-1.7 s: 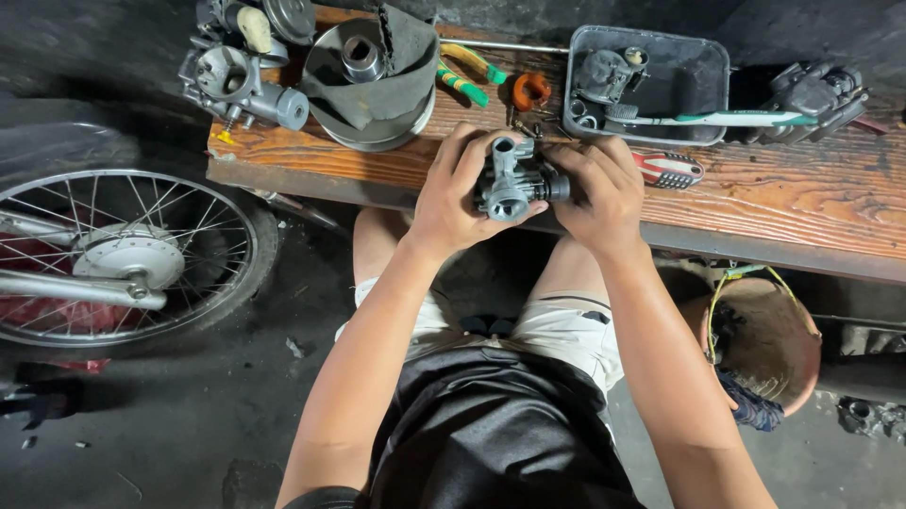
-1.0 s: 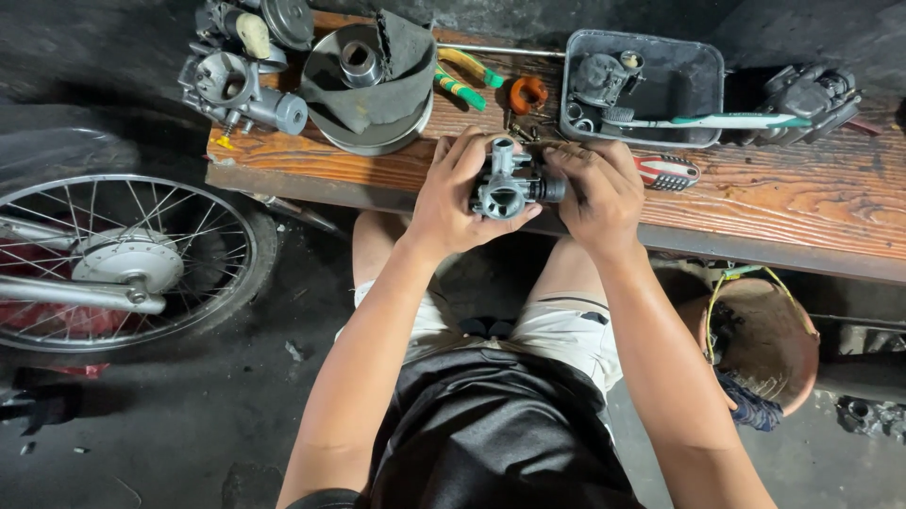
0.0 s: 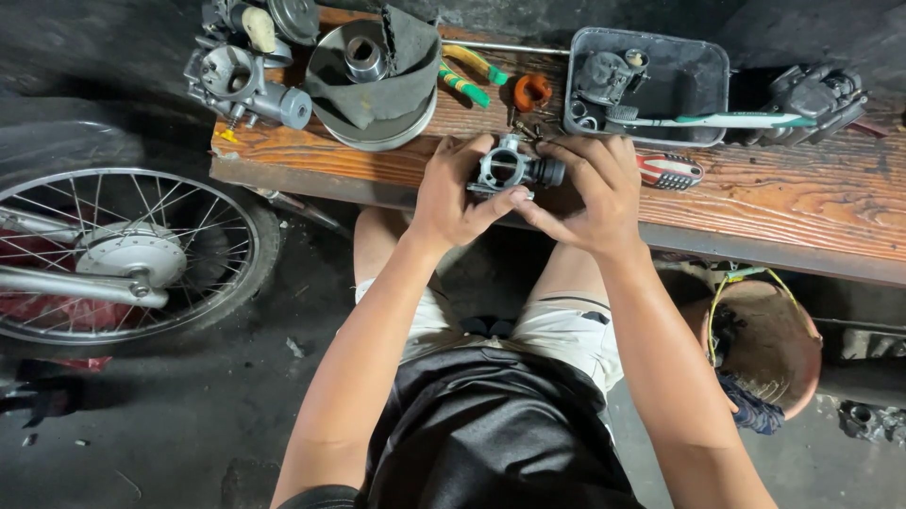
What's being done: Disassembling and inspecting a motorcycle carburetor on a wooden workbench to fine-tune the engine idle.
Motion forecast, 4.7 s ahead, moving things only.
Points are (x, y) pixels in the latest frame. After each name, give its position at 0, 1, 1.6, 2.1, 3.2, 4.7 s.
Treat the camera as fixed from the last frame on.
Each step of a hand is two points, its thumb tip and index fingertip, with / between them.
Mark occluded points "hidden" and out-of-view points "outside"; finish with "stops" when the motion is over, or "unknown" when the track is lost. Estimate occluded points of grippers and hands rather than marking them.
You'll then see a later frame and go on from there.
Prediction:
small silver carburetor body with black spring shaft: (507, 167) (521, 182) (524, 186) (519, 166) (457, 140) (478, 137)
left hand: (535, 206)/(500, 177) (545, 211)/(544, 152) (545, 208)/(548, 161) (541, 208)/(526, 119) (482, 169)/(443, 92) (513, 166)/(465, 94)
right hand: (517, 193)/(539, 145) (566, 146)/(545, 133) (562, 145)/(545, 131) (535, 159)/(548, 135) (564, 155)/(561, 132) (536, 175)/(530, 144)

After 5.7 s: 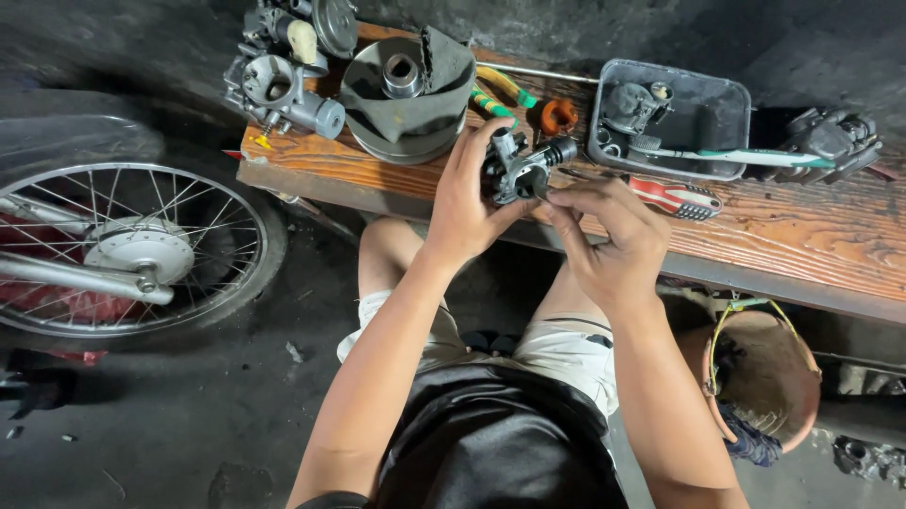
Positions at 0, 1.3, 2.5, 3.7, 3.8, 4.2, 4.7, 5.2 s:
small brass throttle plate with hole: (532, 182) (533, 185) (532, 183) (521, 178) (520, 178) (517, 176) stops
left hand: (548, 196)/(512, 123) (539, 199)/(519, 119) (552, 200)/(523, 120) (526, 184)/(547, 154) (524, 181)/(545, 155) (519, 175)/(539, 157) stops
right hand: (547, 197)/(553, 197) (542, 185)/(535, 185) (551, 199)/(553, 178) (573, 177)/(569, 163) (571, 177)/(567, 163) (566, 177)/(563, 165) (572, 170)/(555, 157) (561, 176)/(544, 157)

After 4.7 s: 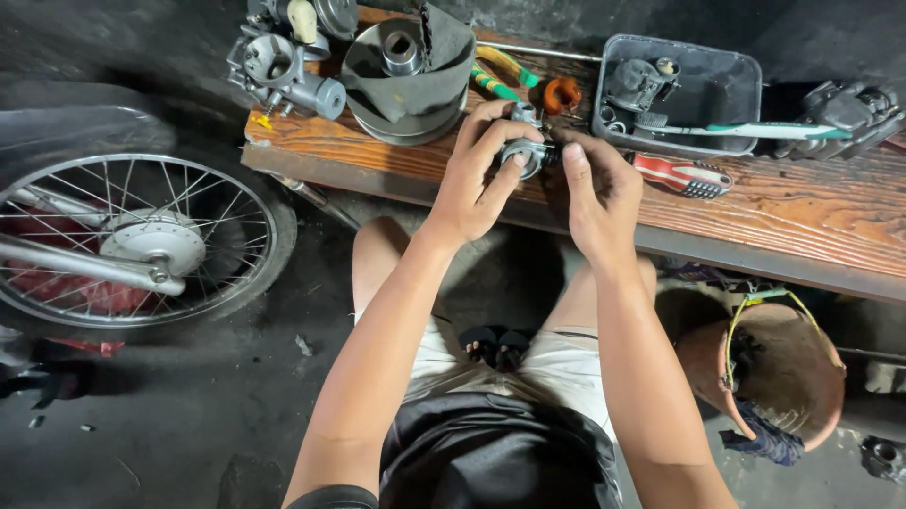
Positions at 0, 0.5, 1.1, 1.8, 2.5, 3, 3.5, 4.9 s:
small silver carburetor body with black spring shaft: (524, 146) (519, 144) (518, 145) (520, 161) (522, 165) (521, 164) (519, 155) (506, 148)
small brass throttle plate with hole: (518, 156) (513, 154) (513, 154) (514, 171) (516, 176) (516, 176) (515, 165) hidden
left hand: (519, 154)/(540, 137) (517, 152)/(538, 135) (536, 171)/(532, 133) (550, 182)/(543, 152) (550, 187)/(545, 156) (549, 184)/(544, 153) (549, 175)/(527, 126) (488, 176)/(498, 166)
right hand: (576, 146)/(558, 134) (565, 152)/(547, 134) (571, 165)/(556, 141) (558, 158)/(555, 157) (563, 157)/(553, 157) (560, 167)/(557, 160) (553, 166)/(555, 160) (549, 159)/(545, 152)

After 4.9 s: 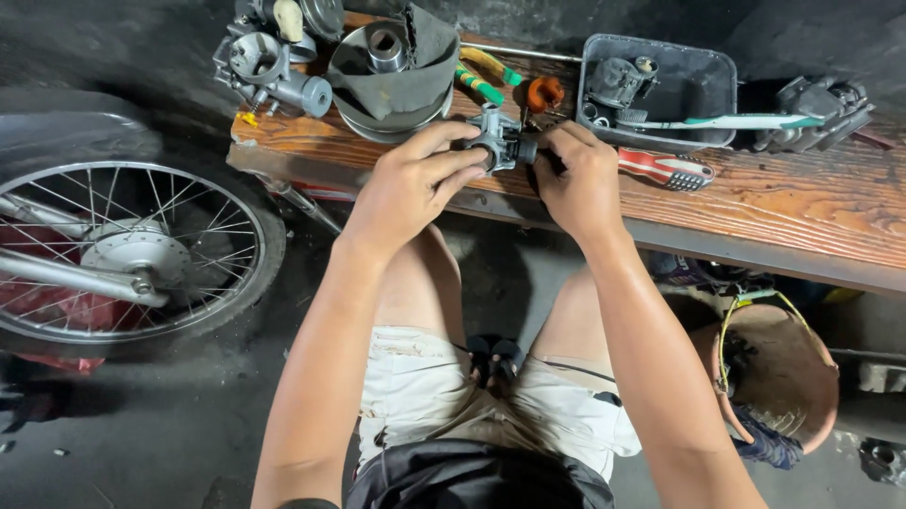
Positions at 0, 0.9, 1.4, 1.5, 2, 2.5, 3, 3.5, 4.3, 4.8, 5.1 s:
small silver carburetor body with black spring shaft: (497, 141) (496, 140) (491, 141) (489, 141) (497, 140) (505, 141) (508, 154) (512, 160) (510, 149) stops
left hand: (479, 169)/(489, 158) (476, 171)/(475, 154) (448, 146)/(462, 139) (423, 142)/(432, 154) (441, 118)/(480, 122) (536, 191)/(488, 70) (538, 183)/(525, 137) (539, 186)/(524, 143) (538, 177)/(526, 129) (539, 173)/(528, 124) (535, 169)/(526, 126)
right hand: (539, 154)/(535, 147) (537, 158)/(537, 152) (537, 154)/(534, 151) (534, 152)/(533, 150) (539, 147)/(538, 155) (541, 163)/(554, 163) (548, 145)/(546, 161) (554, 140)/(544, 154) (517, 166)/(539, 129) (524, 171)/(544, 140) (514, 166)/(543, 129)

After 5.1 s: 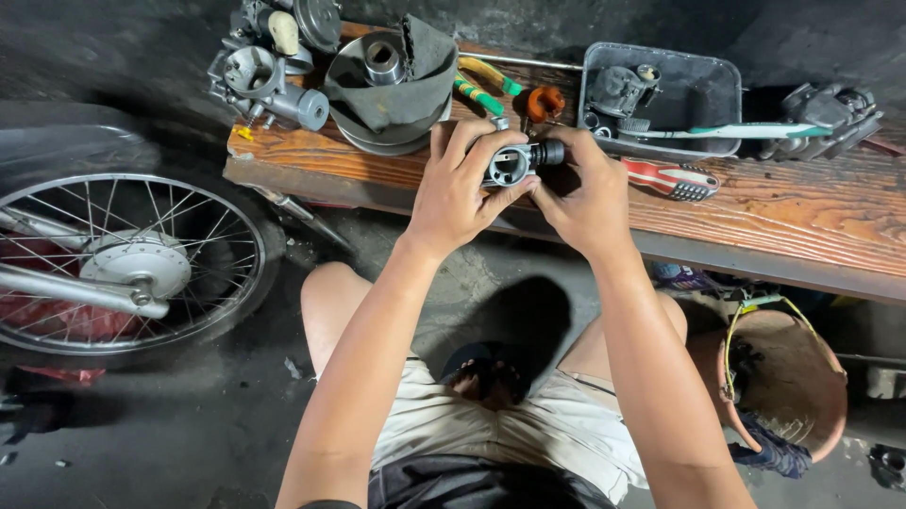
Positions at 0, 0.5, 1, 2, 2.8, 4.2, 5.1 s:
small brass throttle plate with hole: hidden hidden hidden (495, 165) (533, 223) (567, 217) (565, 207)
left hand: (536, 180)/(526, 138) (533, 169)/(518, 135) (446, 146)/(475, 104) (490, 170)/(484, 153) (514, 227)/(524, 241) (552, 236)/(546, 218) (559, 216)/(567, 225)
right hand: (515, 177)/(544, 139) (540, 168)/(542, 132) (545, 157)/(540, 141) (536, 163)/(535, 150) (544, 162)/(539, 148) (573, 225)/(576, 226) (571, 226)/(583, 195)

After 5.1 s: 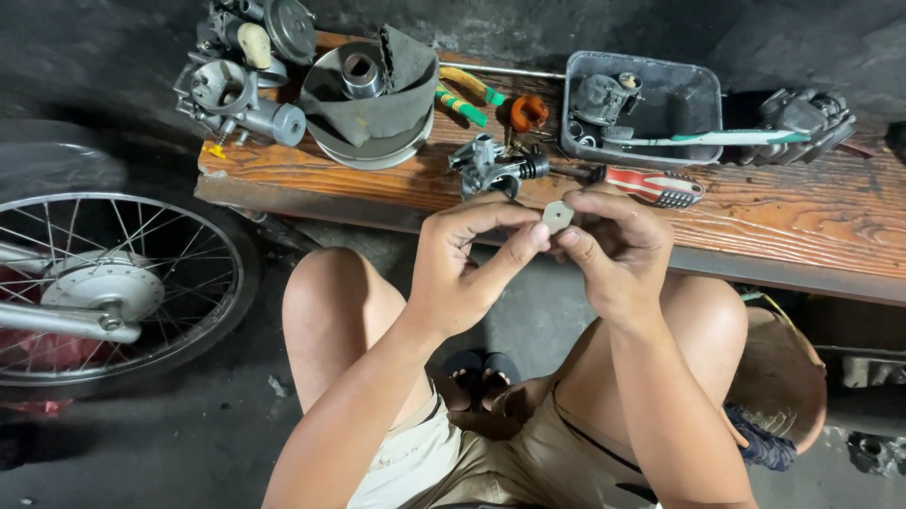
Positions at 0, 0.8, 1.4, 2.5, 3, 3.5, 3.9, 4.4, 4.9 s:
small brass throttle plate with hole: (556, 216) (566, 223) (570, 231) (566, 227) (568, 226) (555, 211) (525, 201) (503, 185) hidden
left hand: (552, 229)/(560, 237) (552, 244)/(545, 257) (550, 241)/(549, 252) (547, 237)/(546, 242) (549, 237)/(546, 241) (539, 212)/(545, 230) (486, 184)/(482, 160) (488, 193)/(496, 159) (489, 193)/(498, 158)
right hand: (562, 233)/(572, 202) (551, 249)/(576, 207) (560, 252)/(580, 216) (550, 246)/(579, 210) (552, 247)/(580, 206) (543, 229)/(564, 221) (539, 201)/(540, 212) (531, 192)/(512, 201) (506, 183)/(504, 187)

